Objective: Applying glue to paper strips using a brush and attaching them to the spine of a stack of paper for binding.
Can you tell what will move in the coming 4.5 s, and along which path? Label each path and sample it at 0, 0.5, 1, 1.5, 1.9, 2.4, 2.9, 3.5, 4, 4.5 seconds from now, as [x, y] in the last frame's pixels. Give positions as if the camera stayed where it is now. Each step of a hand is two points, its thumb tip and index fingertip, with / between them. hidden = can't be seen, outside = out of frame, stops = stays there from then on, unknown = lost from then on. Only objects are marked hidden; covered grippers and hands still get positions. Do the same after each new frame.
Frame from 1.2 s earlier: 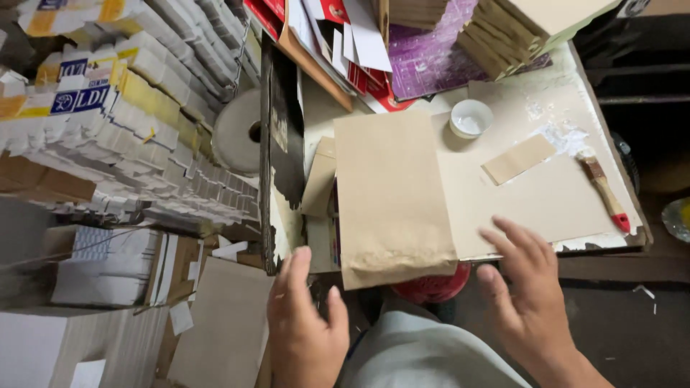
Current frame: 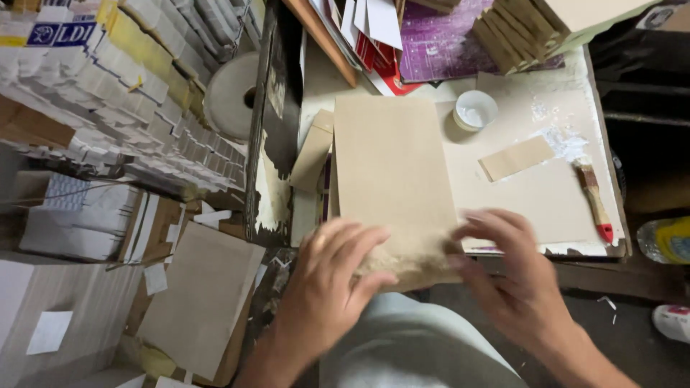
brown paper-covered booklet: [394, 191] [390, 182] [392, 182] [397, 185] [395, 186] [396, 180] [399, 163] [411, 158] [393, 151] [412, 162]
left hand: [391, 282]/[379, 232] [397, 283]/[398, 221] [389, 286]/[393, 224] [373, 299]/[386, 226] [364, 290]/[382, 230] [391, 298]/[403, 225] [402, 248]/[416, 203] [401, 209]/[405, 158] [376, 195]/[381, 151] [365, 234]/[386, 164]
right hand: [455, 264]/[467, 220] [424, 281]/[428, 205] [425, 283]/[436, 208] [444, 291]/[444, 207] [453, 285]/[445, 213] [442, 284]/[446, 213] [437, 243]/[471, 173] [446, 179]/[462, 118] [446, 142]/[469, 81] [467, 141]/[507, 49]

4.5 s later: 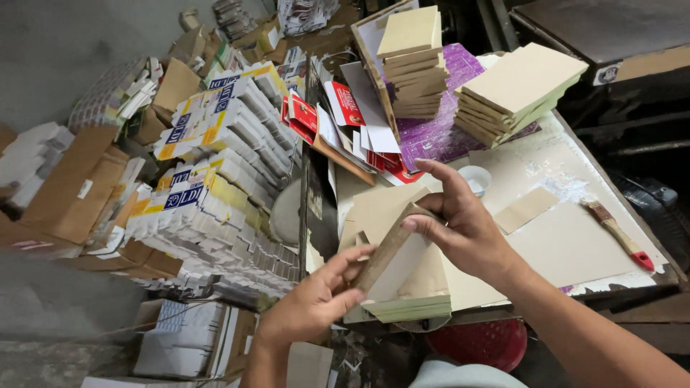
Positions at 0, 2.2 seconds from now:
brown paper-covered booklet: [391, 241] [544, 72]
right hand: [409, 222]/[416, 165] [553, 125]/[551, 96]

